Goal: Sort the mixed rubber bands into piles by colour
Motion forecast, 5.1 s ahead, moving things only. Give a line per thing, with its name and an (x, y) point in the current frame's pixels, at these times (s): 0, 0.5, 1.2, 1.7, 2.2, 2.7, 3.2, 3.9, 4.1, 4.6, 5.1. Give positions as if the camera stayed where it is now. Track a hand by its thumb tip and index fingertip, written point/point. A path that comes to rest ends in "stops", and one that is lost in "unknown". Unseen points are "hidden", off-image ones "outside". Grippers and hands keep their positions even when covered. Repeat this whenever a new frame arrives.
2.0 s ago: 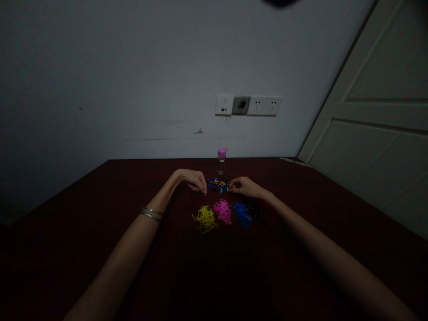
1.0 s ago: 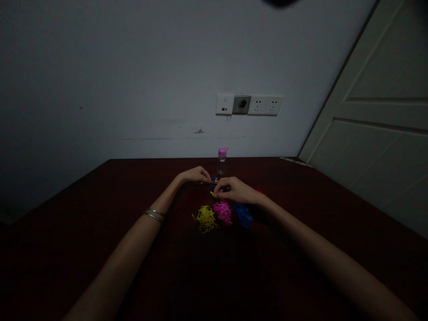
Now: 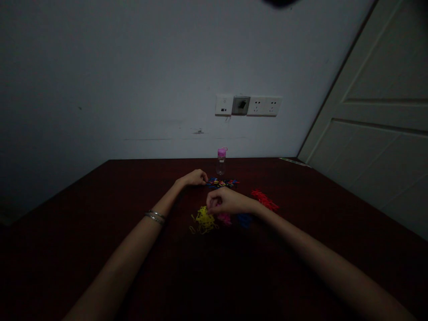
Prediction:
yellow rubber band: hidden hidden hidden hidden (228, 188) (227, 189) (212, 209) hidden hidden hidden hidden
blue rubber band: hidden hidden hidden (222, 191) (222, 191) (222, 191) (222, 191) (222, 191) (222, 191) (225, 188) (235, 200)
left hand: (205, 184)/(207, 183) (207, 183)/(209, 184) (233, 192)/(234, 192) (216, 188)/(216, 188) (214, 186)/(214, 187) (212, 185)/(213, 186) (214, 187)/(215, 188) (220, 192)/(220, 193) (219, 192)/(220, 193) (218, 188)/(219, 190) (231, 199)/(233, 201)
right hand: (210, 213)/(210, 212) (235, 191)/(231, 191) (233, 193)/(231, 193) (228, 192)/(230, 192) (232, 190)/(232, 190) (230, 190)/(230, 190) (215, 209)/(213, 211) (230, 193)/(226, 189) (228, 191)/(223, 188) (232, 187)/(226, 184) (245, 201)/(237, 200)

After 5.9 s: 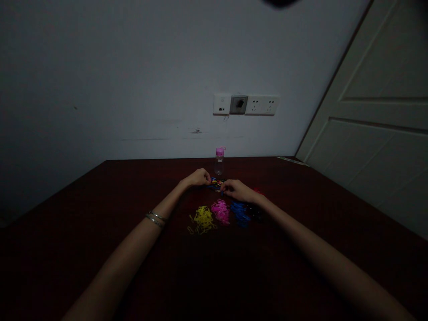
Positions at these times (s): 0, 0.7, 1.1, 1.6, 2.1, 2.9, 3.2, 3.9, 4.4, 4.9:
black rubber band: hidden hidden hidden (226, 184) (239, 193) hidden hidden hidden hidden hidden
left hand: (208, 184)/(211, 184) (207, 187)/(208, 187) (206, 183)/(208, 185) (218, 189)/(220, 190) (220, 192)/(222, 193) (227, 192)/(228, 193) (241, 192)/(240, 186) (213, 191)/(216, 191) (213, 189)/(216, 192) (214, 187)/(216, 188)
right hand: (226, 193)/(221, 193) (225, 192)/(224, 193) (223, 193)/(223, 193) (228, 185)/(228, 187) (240, 193)/(240, 195) (243, 181)/(240, 184) (245, 178)/(242, 180) (228, 191)/(221, 186) (224, 192)/(220, 189) (226, 188)/(224, 188)

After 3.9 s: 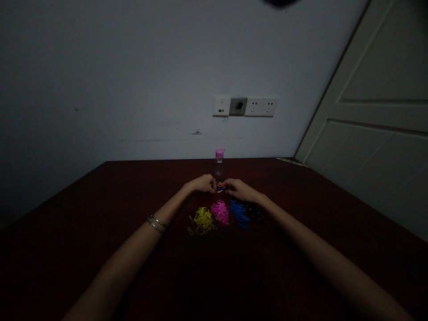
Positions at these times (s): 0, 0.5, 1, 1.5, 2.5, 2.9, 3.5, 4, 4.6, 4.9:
pink rubber band: hidden (217, 191) (217, 187) (221, 202) hidden hidden hidden hidden hidden hidden
left hand: (213, 193)/(216, 193) (213, 191)/(216, 193) (214, 188)/(216, 189) (218, 204)/(220, 204) (215, 194)/(218, 194) (220, 192)/(223, 193) (223, 180)/(224, 179) (212, 184)/(212, 184) (212, 189)/(213, 189) (212, 188)/(213, 190)
right hand: (228, 192)/(221, 188) (224, 193)/(219, 191) (225, 190)/(224, 190) (231, 183)/(229, 184) (232, 185)/(227, 186) (241, 179)/(237, 180) (243, 179)/(239, 180) (235, 187)/(231, 184) (240, 184)/(235, 183) (245, 186)/(238, 184)

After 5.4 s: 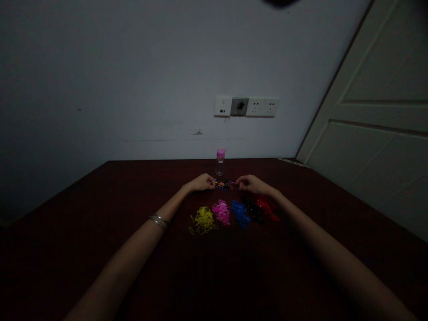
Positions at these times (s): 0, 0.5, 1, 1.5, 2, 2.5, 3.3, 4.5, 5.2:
red rubber band: hidden hidden hidden hidden hidden (231, 184) (240, 182) hidden hidden
left hand: (213, 188)/(214, 190) (213, 189)/(214, 190) (214, 189)/(214, 190) (214, 189)/(214, 190) (213, 189)/(214, 190) (226, 186)/(224, 187) (223, 190)/(224, 192) (213, 188)/(214, 188) (214, 190)/(216, 191)
right hand: (241, 188)/(235, 186) (240, 186)/(236, 183) (241, 186)/(237, 184) (241, 185)/(238, 185) (239, 185)/(239, 186) (234, 183)/(234, 183) (242, 181)/(241, 183) (247, 189)/(240, 190) (229, 192)/(222, 186)

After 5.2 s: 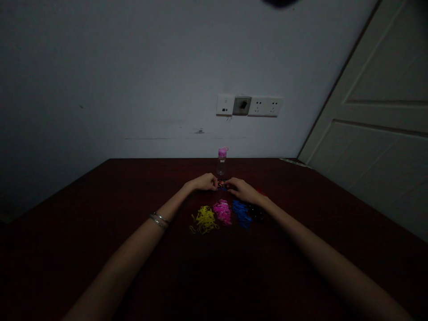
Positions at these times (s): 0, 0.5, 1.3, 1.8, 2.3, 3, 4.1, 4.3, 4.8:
blue rubber band: (219, 189) (218, 189) (233, 200) hidden hidden hidden hidden hidden hidden
pink rubber band: hidden hidden hidden hidden (223, 185) (222, 198) hidden hidden hidden
yellow rubber band: hidden hidden hidden hidden hidden hidden hidden (228, 185) (210, 191)
red rubber band: hidden hidden hidden hidden hidden hidden hidden (231, 184) (248, 187)
left hand: (215, 190)/(216, 190) (213, 191)/(215, 192) (230, 198)/(232, 199) (217, 188)/(217, 188) (221, 188)/(219, 186) (221, 196)/(223, 198) (231, 186)/(230, 188) (231, 186)/(229, 188) (210, 191)/(209, 192)
right hand: (230, 191)/(223, 185) (229, 191)/(221, 185) (238, 185)/(232, 182) (243, 191)/(235, 190) (239, 188)/(233, 186) (237, 188)/(234, 189) (231, 184)/(230, 185) (230, 184)/(230, 184) (253, 187)/(250, 189)

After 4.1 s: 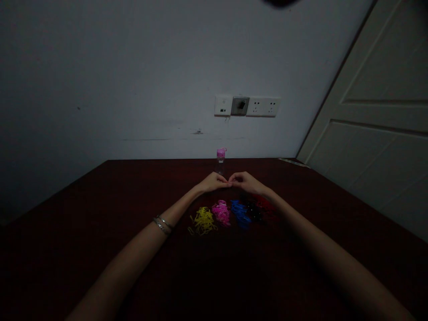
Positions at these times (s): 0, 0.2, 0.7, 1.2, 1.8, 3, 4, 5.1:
yellow rubber band: hidden (228, 185) (210, 192) (201, 200) hidden hidden hidden hidden
red rubber band: hidden (231, 184) (247, 187) (253, 187) hidden hidden hidden hidden
red rubber band: hidden hidden hidden hidden (229, 183) (254, 189) hidden hidden
black rubber band: hidden hidden hidden hidden hidden hidden (231, 183) (246, 194)
left hand: (231, 186)/(229, 188) (230, 186)/(229, 188) (210, 192)/(209, 193) (204, 199)/(202, 199) (209, 186)/(206, 189) (213, 186)/(213, 185) (225, 184)/(226, 186) (210, 182)/(209, 182)
right hand: (230, 184)/(230, 185) (230, 184)/(230, 185) (253, 187)/(250, 189) (257, 186)/(253, 186) (234, 187)/(230, 185) (259, 187)/(255, 189) (234, 184)/(232, 185) (253, 193)/(247, 195)

